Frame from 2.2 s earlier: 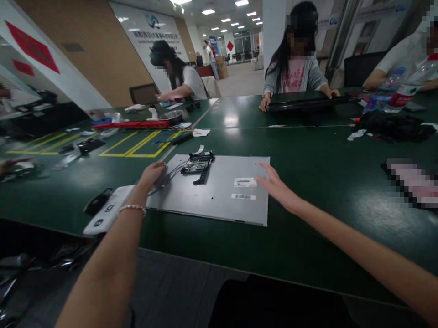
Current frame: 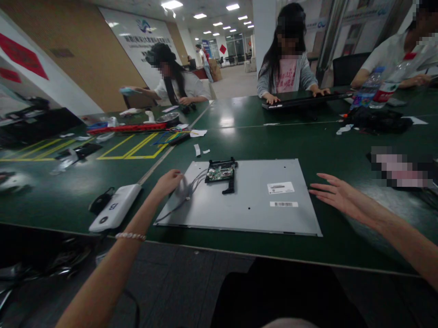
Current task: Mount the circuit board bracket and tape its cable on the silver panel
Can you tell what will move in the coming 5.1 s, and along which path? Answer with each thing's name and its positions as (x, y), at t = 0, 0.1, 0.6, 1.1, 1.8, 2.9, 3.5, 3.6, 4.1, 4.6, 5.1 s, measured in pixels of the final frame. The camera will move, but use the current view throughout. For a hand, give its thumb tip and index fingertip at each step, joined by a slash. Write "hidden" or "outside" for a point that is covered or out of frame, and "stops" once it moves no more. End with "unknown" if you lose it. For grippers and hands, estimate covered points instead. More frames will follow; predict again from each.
silver display panel: (243, 195) (243, 195) (243, 194) (244, 194) (275, 197) (296, 197) (292, 190) stops
black circuit board bracket with cable: (221, 173) (221, 173) (221, 173) (221, 173) (221, 173) (221, 173) (265, 175) (265, 174) (267, 175) (283, 184) (283, 185)
left hand: (183, 176)/(183, 175) (182, 177)/(181, 180) (187, 176)/(181, 185) (185, 176)/(178, 186) (210, 177)/(204, 188) (225, 182)/(219, 191) (258, 173)/(252, 154) (259, 175)/(254, 155) (260, 186)/(263, 163) (275, 196)/(277, 168) (268, 199)/(276, 166)
right hand: (330, 180)/(318, 175) (323, 184)/(315, 183) (299, 182)/(310, 194) (300, 180)/(308, 191) (337, 180)/(346, 192) (363, 177)/(371, 187) (362, 175)/(364, 180) (359, 175)/(360, 180) (348, 179)/(347, 180) (344, 179)/(341, 179) (333, 185)/(329, 172)

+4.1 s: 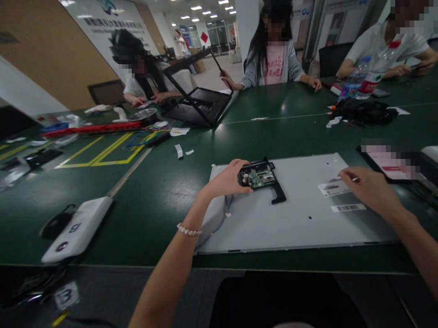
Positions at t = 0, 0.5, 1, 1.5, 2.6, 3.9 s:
black circuit board bracket with cable: (258, 176) (276, 185) (275, 187) (275, 184) (274, 183) (277, 186)
left hand: (251, 191)/(253, 165) (269, 202)/(269, 170) (260, 206)/(268, 167) (258, 202)/(268, 166) (260, 201)/(265, 162) (206, 159)/(206, 151)
right hand: (342, 177)/(341, 178) (338, 177)/(335, 177) (328, 184)/(322, 170) (318, 191)/(310, 173) (294, 194)/(286, 160) (294, 197)/(289, 161)

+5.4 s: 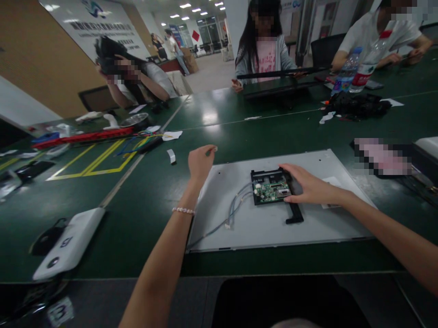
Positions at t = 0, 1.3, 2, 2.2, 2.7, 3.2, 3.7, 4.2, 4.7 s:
long white tape strip: (172, 156) (172, 156) (172, 156) (172, 156) (172, 156) (175, 155) (174, 155) (176, 156) (222, 177)
small white tape piece: (216, 149) (258, 170) stops
left hand: (214, 151)/(216, 147) (257, 169)/(259, 171) (180, 167)/(180, 163) (179, 168)/(177, 164) (181, 166)/(175, 165) (184, 163)/(175, 161) (179, 163)/(163, 159) (177, 159)/(171, 157) (211, 168)/(214, 167)

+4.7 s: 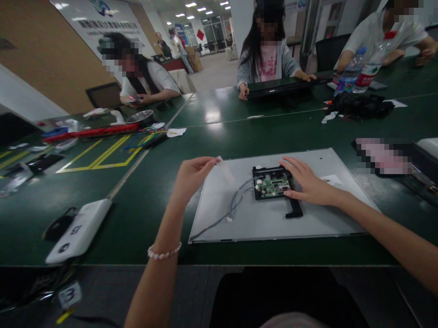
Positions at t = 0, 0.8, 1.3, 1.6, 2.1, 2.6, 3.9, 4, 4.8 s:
long white tape strip: (225, 169) (241, 198) (245, 199) (244, 199) (243, 199) (245, 201) (239, 201) stops
left hand: (214, 162)/(217, 161) (233, 199)/(237, 194) (243, 206)/(244, 193) (243, 207)/(241, 192) (242, 206)/(238, 189) (243, 206)/(242, 194) (238, 206)/(234, 194) (238, 206)/(234, 194) (243, 208)/(237, 195)
right hand: (285, 193)/(280, 163) (278, 205)/(265, 182) (272, 218)/(257, 200) (266, 237)/(250, 214) (263, 241)/(247, 217) (264, 241)/(248, 218) (267, 226)/(254, 217) (272, 219)/(258, 213) (291, 204)/(281, 201)

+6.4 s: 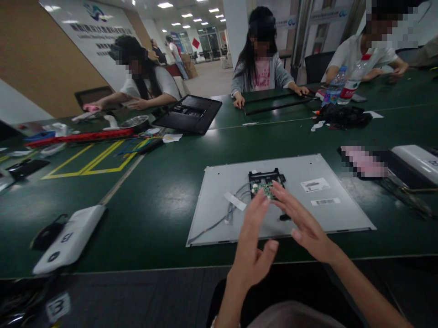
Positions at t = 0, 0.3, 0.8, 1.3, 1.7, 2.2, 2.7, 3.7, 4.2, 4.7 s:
silver display panel: (270, 197) (270, 197) (270, 197) (270, 197) (270, 197) (271, 197) (260, 198) (220, 199) (196, 198) (187, 198)
left hand: (275, 235)/(268, 203) (343, 314)/(339, 249) unknown
right hand: (289, 234)/(277, 198) (306, 293)/(281, 235) unknown

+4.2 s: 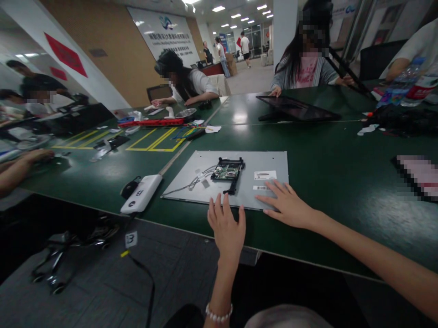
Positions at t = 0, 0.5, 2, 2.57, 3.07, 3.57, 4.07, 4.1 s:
black circuit board bracket with cable: (227, 170) (227, 170) (217, 159) (212, 161) stops
long white tape strip: (201, 175) (201, 175) (201, 175) (201, 175) (201, 175) (201, 175) (189, 159) (189, 159)
left hand: (240, 208)/(228, 194) (227, 195)/(218, 183) (221, 160)/(215, 154) (228, 149)/(220, 151) (229, 146)/(221, 149) unknown
right hand: (265, 213)/(257, 198) (250, 209)/(244, 195) stops

